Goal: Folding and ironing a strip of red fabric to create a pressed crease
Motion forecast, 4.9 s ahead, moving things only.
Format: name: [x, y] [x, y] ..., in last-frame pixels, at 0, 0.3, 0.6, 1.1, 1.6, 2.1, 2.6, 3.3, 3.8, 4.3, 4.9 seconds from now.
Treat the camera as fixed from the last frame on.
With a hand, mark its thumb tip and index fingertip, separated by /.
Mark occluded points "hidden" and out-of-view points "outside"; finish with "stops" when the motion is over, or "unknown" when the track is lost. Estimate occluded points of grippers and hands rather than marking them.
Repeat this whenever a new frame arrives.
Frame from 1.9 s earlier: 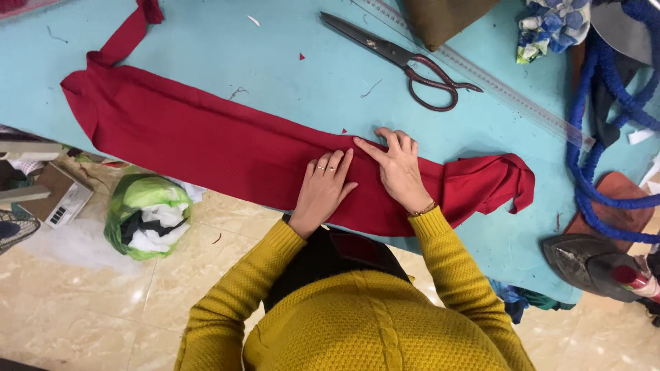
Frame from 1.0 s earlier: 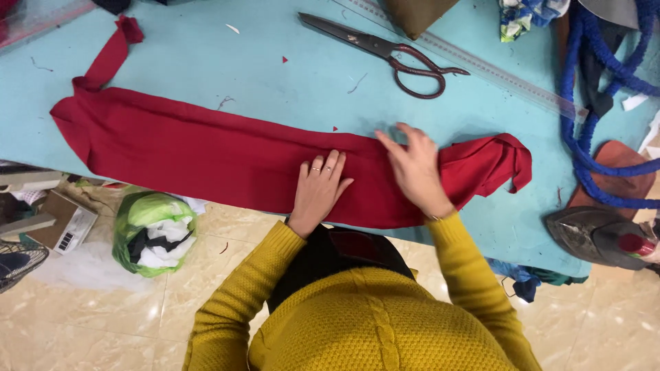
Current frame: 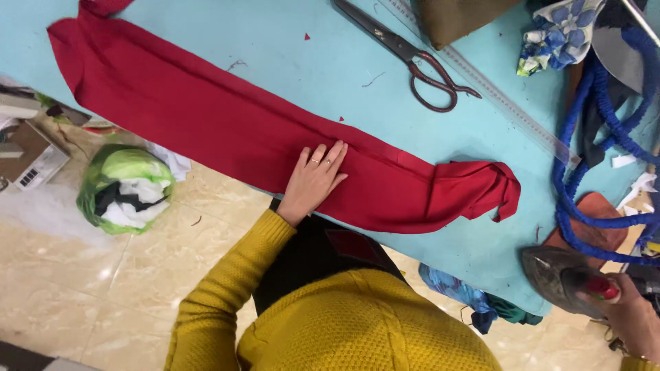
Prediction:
red fabric strip: [276, 144] [273, 143] [269, 142] [267, 144] [265, 144] [269, 151] [270, 148] [273, 153] [266, 147] [266, 143] [260, 147]
steam iron with blue hose: [575, 282] [529, 252] [428, 186] [390, 155] [381, 152] [373, 156] [376, 157] [357, 151] [337, 143] [307, 129] [253, 109]
left hand: [347, 173]/[344, 144] [345, 173]/[342, 144] [344, 172]/[341, 144] [342, 172]/[343, 146] [329, 162]/[328, 137] [318, 149]/[324, 127] [325, 149]/[333, 126] [281, 128]/[279, 102] [209, 98]/[197, 59] [212, 105]/[175, 52] [182, 108]/[152, 80]
right hand: [579, 296]/[605, 280] [543, 251]/[560, 214] [440, 190]/[439, 160] [402, 161]/[398, 130] [390, 160]/[387, 128] [388, 163]/[383, 128] [388, 159]/[387, 127] [372, 156]/[368, 123] [354, 150]/[357, 117] [331, 141]/[336, 109] [293, 126]/[293, 95]

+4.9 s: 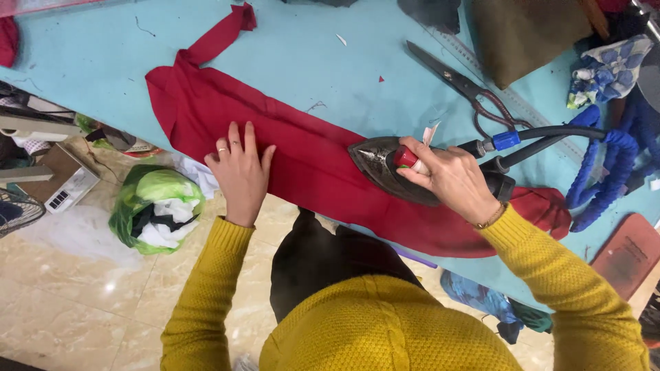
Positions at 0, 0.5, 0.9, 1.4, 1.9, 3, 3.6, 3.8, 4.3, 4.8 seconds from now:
red fabric strip: [345, 182] [339, 187] [339, 188] [344, 190] [343, 193] [335, 189] [338, 189] [337, 187] [336, 166] [343, 171]
steam iron with blue hose: [408, 170] [385, 161] [364, 152] [335, 141] [315, 137] [283, 120] [324, 134] [346, 144] [404, 186] [508, 254]
left hand: [274, 148]/[251, 124] [235, 113]/[234, 84] [213, 88]/[178, 57] [253, 134]/[245, 108] [244, 134]/[233, 102] [218, 131]/[222, 118] [242, 137]/[250, 116] [249, 138]/[255, 115] [313, 163]/[310, 128] [398, 202]/[409, 167]
right hand: [399, 170]/[400, 142] [377, 162]/[376, 132] [355, 151]/[353, 123] [322, 140]/[319, 109] [302, 133]/[298, 103] [259, 114]/[256, 82] [305, 131]/[305, 101] [331, 146]/[330, 116] [385, 205]/[385, 173] [518, 269]/[518, 254]

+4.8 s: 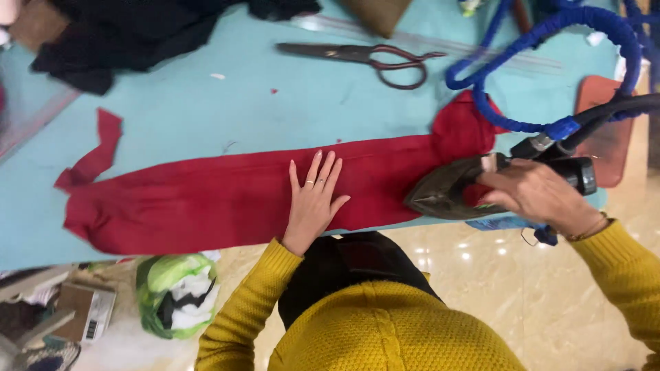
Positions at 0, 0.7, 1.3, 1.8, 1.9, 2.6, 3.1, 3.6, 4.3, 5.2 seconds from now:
red fabric strip: [284, 196] [299, 194] [302, 192] [381, 162] [377, 169] [352, 173] [352, 176] [355, 178] [359, 176] [375, 174]
steam iron with blue hose: [474, 188] [611, 158] [587, 166] [587, 166] [587, 166] [587, 166] [587, 166] [587, 166] [587, 166] [598, 162]
left hand: [349, 195]/[340, 159] [372, 205]/[360, 170] [297, 227]/[294, 218] [393, 206]/[393, 197] [365, 196]/[365, 186] [289, 203]/[260, 176] [278, 200]/[249, 173] [257, 192]/[229, 175] [264, 194]/[236, 174] [335, 181]/[314, 155]
right hand: [485, 200]/[482, 184] [648, 131]/[637, 138] [409, 153]/[412, 138] [552, 110]/[564, 112] [538, 113]/[550, 100] [238, 156]/[215, 110] [219, 158]/[208, 101] [216, 157]/[207, 99] [294, 123]/[285, 94] [589, 174]/[646, 126]

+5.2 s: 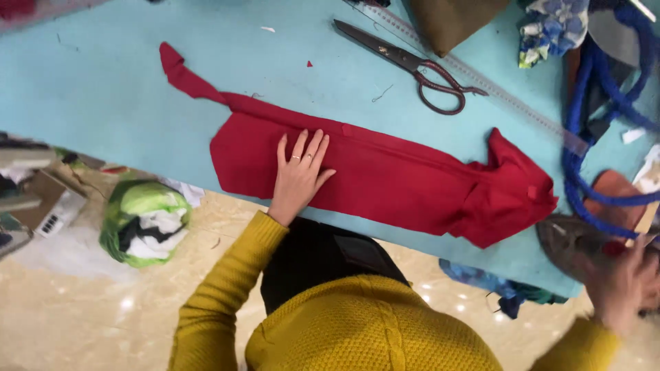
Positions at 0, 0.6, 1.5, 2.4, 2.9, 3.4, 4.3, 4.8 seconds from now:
red fabric strip: [376, 177] [368, 174] [351, 181] [342, 183] [338, 183] [336, 180] [338, 176] [342, 182]
steam iron with blue hose: [588, 253] [578, 254] [357, 150] [323, 142] [295, 135] [271, 127] [244, 119] [274, 124]
left hand: [336, 168]/[327, 136] [328, 156]/[313, 128] [306, 157]/[298, 125] [238, 126]/[233, 91] [238, 131]/[232, 87] [201, 104]/[200, 91] [160, 85]/[149, 66] [162, 84]/[155, 67]
right hand: [575, 260]/[646, 236] [601, 267]/[615, 255] [356, 155]/[373, 133] [321, 146]/[342, 127] [291, 137]/[314, 121] [266, 129]/[288, 111] [233, 122]/[255, 103] [262, 131]/[287, 109]

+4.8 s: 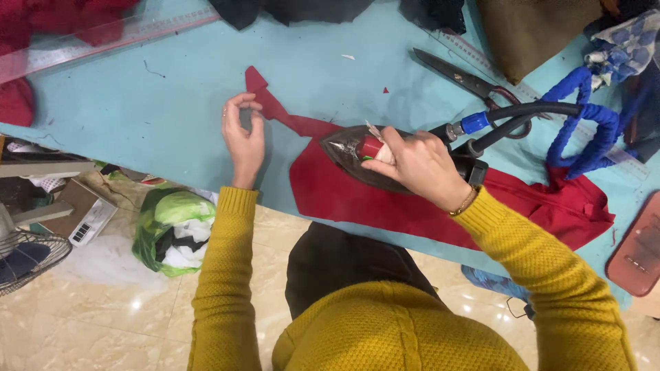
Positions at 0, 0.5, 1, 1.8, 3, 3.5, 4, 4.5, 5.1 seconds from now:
red fabric strip: [433, 211] [436, 206] [447, 185] [449, 210] [457, 199] [443, 197] [458, 198] [413, 176] [398, 143]
steam iron with blue hose: [379, 159] [379, 163] [426, 214] [444, 184] [605, 280] [618, 270] stops
left hand: [254, 114]/[254, 99] [303, 154]/[312, 139] [370, 188]/[369, 151] [385, 186]/[378, 152] [404, 227]/[409, 198] [348, 220]/[352, 212] [324, 195]/[329, 191] [254, 88]/[259, 84] [236, 113]/[220, 102]
right hand: [366, 165]/[389, 143] [370, 177]/[379, 148] [431, 231]/[440, 199] [474, 192]/[490, 174] outside outside [603, 250]/[600, 246] [564, 205]/[563, 206] [539, 177]/[544, 166]

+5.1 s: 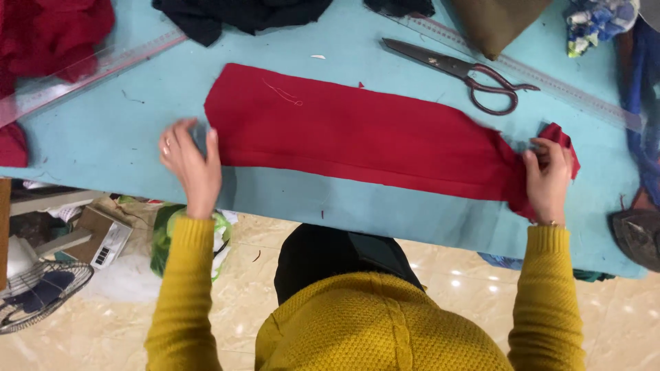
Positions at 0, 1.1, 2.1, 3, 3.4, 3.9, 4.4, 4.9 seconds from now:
red fabric strip: [376, 139] [377, 137] [389, 142] [356, 141] [345, 141] [345, 146] [345, 145] [356, 147]
left hand: [211, 131]/[195, 123] [224, 162]/[224, 145] [189, 139]/[187, 138] [145, 139]/[148, 128] [121, 150]/[124, 141] [192, 146]/[176, 143] [181, 138]/[161, 125] [338, 209]/[343, 175]
right hand: [528, 154]/[532, 142] [454, 185]/[464, 168] [490, 192]/[492, 191] [455, 195]/[457, 194] [457, 203]/[458, 203] [422, 203]/[421, 196] [416, 209]/[415, 192] [424, 218]/[429, 193]

